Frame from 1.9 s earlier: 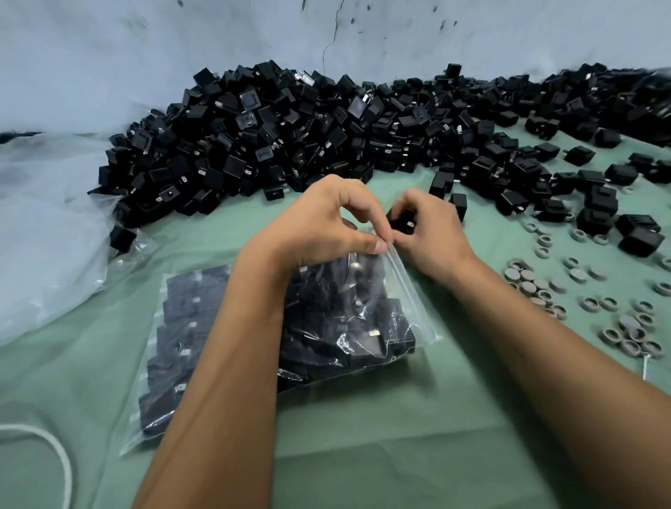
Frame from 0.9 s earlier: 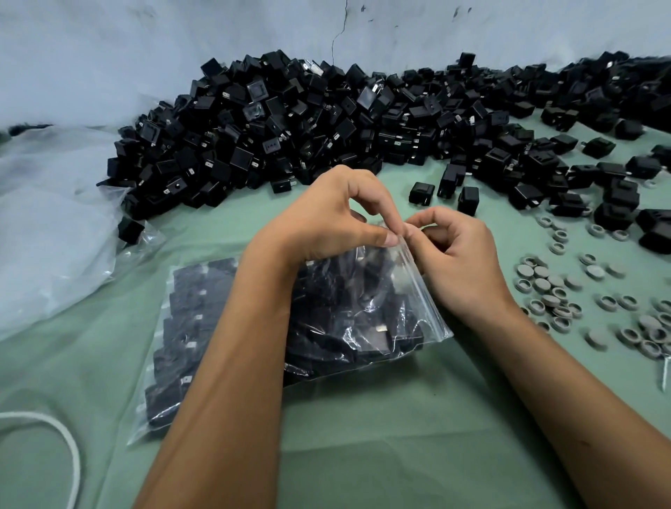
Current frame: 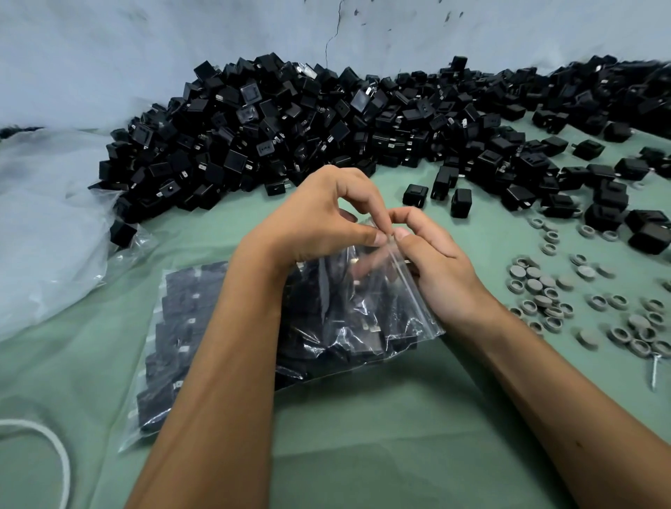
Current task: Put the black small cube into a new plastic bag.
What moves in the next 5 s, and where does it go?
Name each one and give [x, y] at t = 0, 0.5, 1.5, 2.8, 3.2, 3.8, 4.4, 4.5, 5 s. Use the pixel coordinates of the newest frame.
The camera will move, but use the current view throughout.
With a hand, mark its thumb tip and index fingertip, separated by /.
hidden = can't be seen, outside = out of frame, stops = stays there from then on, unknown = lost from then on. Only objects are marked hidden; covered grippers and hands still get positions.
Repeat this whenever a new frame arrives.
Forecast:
small black charger cube: [461, 203] [461, 203] [415, 226] hidden hidden hidden hidden hidden hidden
small black charger cube: [415, 195] [415, 195] [415, 195] [415, 195] [415, 195] [415, 195] [402, 203] [404, 212] hidden
left hand: [385, 244]/[388, 233] [395, 247]/[397, 236] [393, 246]/[395, 233] [391, 242]/[394, 231] [395, 240]/[398, 228] [399, 246]/[399, 237] [394, 247]/[395, 236] [396, 246]/[396, 233] [390, 242]/[393, 230]
right hand: [395, 225]/[372, 227] [430, 208]/[428, 217] [400, 225]/[390, 215] [361, 260]/[362, 251] [366, 266]/[361, 251] [414, 220]/[410, 224] [400, 210]/[402, 182] [397, 222]/[409, 190] [372, 259]/[381, 220]

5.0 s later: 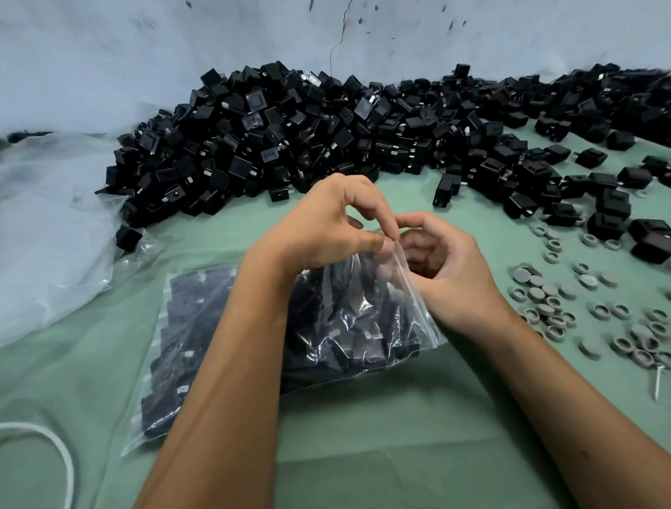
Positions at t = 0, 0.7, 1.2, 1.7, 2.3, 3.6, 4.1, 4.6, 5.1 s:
small black charger cube: [442, 196] [442, 196] [442, 196] [419, 208] hidden hidden hidden hidden hidden
small black charger cube: [451, 184] [451, 184] [451, 184] [411, 187] [409, 196] [409, 196] [409, 196] [409, 208] [409, 219]
left hand: [393, 251]/[395, 238] [396, 251]/[398, 240] [400, 252]/[401, 239] [394, 251]/[395, 238] [393, 250]/[393, 239] [400, 248]/[403, 238] [405, 262]/[407, 254] [402, 264]/[406, 256] [399, 262]/[406, 253]
right hand: [374, 266]/[384, 228] [377, 263]/[382, 232] [429, 236]/[430, 225] [405, 220]/[404, 204] [380, 259]/[387, 236] [366, 278]/[371, 258] [440, 222]/[440, 214] [385, 199]/[381, 199] [415, 210]/[406, 198]

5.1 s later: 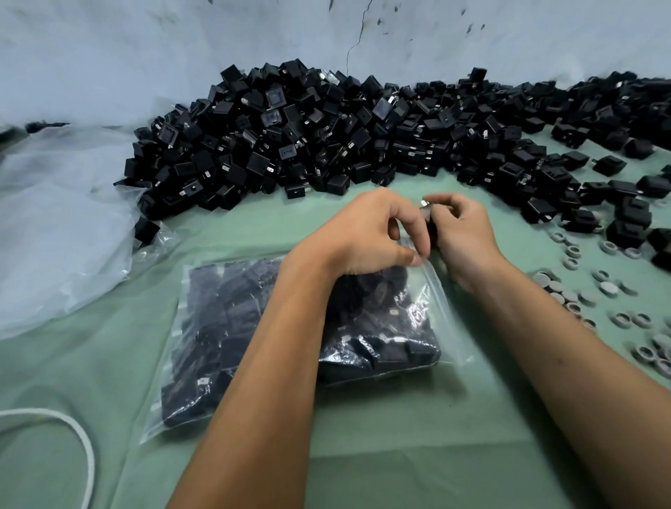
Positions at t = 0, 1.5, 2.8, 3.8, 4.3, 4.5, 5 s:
left hand: [420, 262]/[428, 253] [415, 250]/[421, 239] [417, 247]/[422, 237] [416, 243]/[422, 234] [412, 247]/[425, 239] [393, 219]/[403, 219] [366, 222]/[348, 248]
right hand: [434, 211]/[425, 199] [399, 250]/[402, 248] [399, 261]/[386, 260] [413, 267]/[392, 281] [418, 304]/[413, 289] [423, 285]/[423, 285] [433, 242]/[436, 292]

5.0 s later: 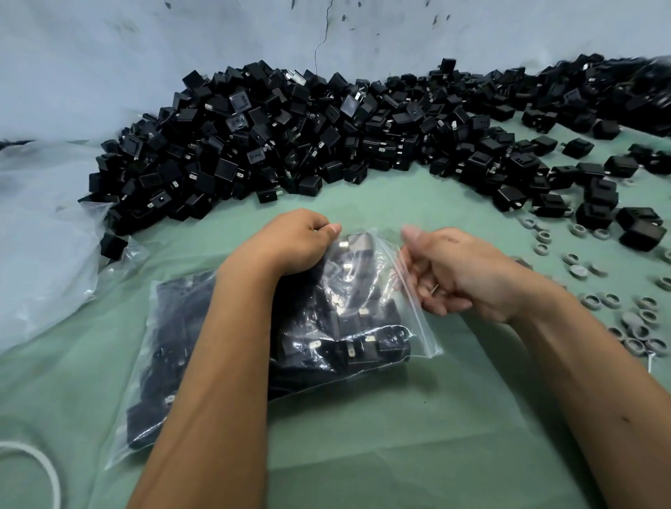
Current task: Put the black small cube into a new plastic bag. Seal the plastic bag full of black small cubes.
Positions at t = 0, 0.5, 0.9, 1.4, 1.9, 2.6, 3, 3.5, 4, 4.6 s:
clear zip bag of black cubes: [281, 330] [317, 359] [331, 372] [342, 379] [349, 387] [351, 381] [351, 380] [348, 383] [346, 379] [350, 373]
left hand: [336, 223]/[319, 250] [313, 235]/[299, 260] [335, 216]/[342, 238] [316, 232]/[308, 262] [314, 239]/[309, 275] [341, 211]/[341, 248] [354, 210]/[352, 246] [383, 239]/[341, 259] [359, 257]/[346, 263] [356, 255]/[349, 244]
right hand: [398, 238]/[406, 288] [386, 242]/[395, 264] [399, 245]/[418, 274] [389, 246]/[401, 255] [387, 240]/[394, 245] [386, 243]/[387, 251] [385, 242]/[387, 250] [385, 243]/[392, 247] [393, 216]/[394, 244] [363, 249]/[376, 254]

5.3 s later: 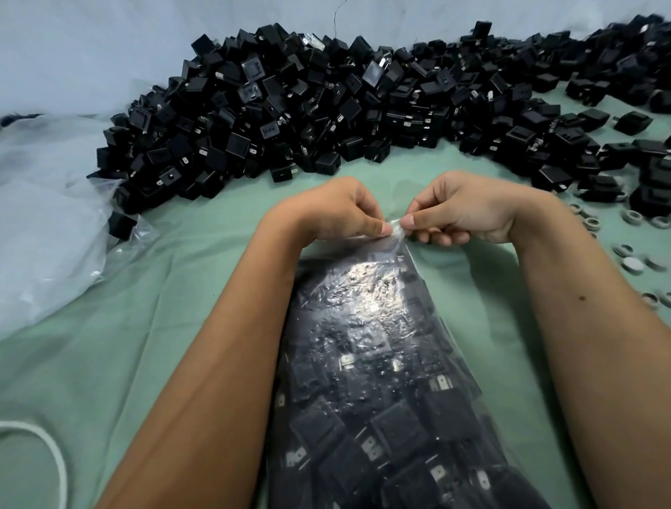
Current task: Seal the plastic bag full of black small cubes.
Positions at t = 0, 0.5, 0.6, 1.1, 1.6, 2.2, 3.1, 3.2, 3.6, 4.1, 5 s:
left hand: [393, 232]/[384, 235] [393, 230]/[385, 238] [392, 229]/[385, 234] [393, 230]/[385, 237] [393, 230]/[388, 234] [385, 233]/[380, 239] [376, 238]/[374, 240] [376, 237]/[373, 238] [381, 234]/[380, 236] [376, 237]/[369, 243] [364, 240]/[360, 245]
right hand: [402, 227]/[410, 235] [395, 230]/[402, 239] [395, 228]/[404, 238] [395, 229]/[405, 238] [393, 230]/[406, 237] [392, 234]/[399, 241] [377, 232]/[385, 240] [379, 231]/[384, 239] [384, 230]/[393, 236] [391, 228]/[399, 236] [371, 233]/[378, 237]

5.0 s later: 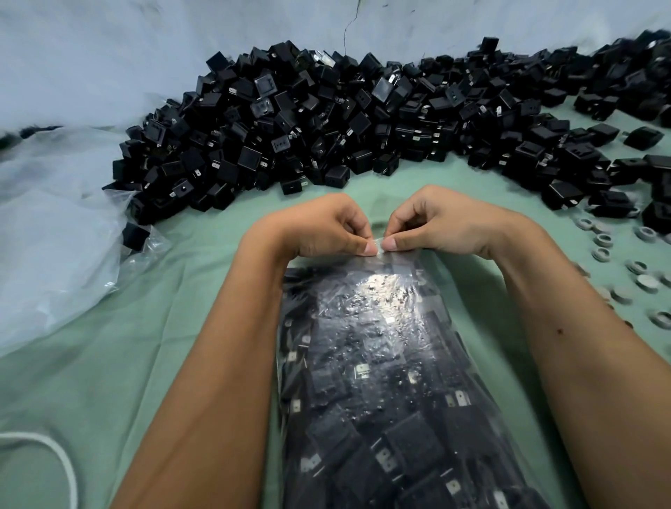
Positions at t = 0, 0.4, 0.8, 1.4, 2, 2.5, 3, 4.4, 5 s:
left hand: [374, 254]/[369, 258] [359, 255]/[356, 257] [357, 258]/[355, 258] [354, 257]/[354, 257] [362, 257]/[358, 257] [381, 250]/[376, 252] [349, 220]/[344, 234] [341, 256]/[344, 242] [346, 248]/[344, 235]
right hand: [381, 247]/[387, 251] [380, 245]/[387, 252] [370, 248]/[377, 253] [360, 249]/[367, 255] [381, 249]/[386, 252] [396, 237]/[411, 246] [405, 236]/[424, 245] [367, 244]/[375, 252] [363, 243]/[368, 251]

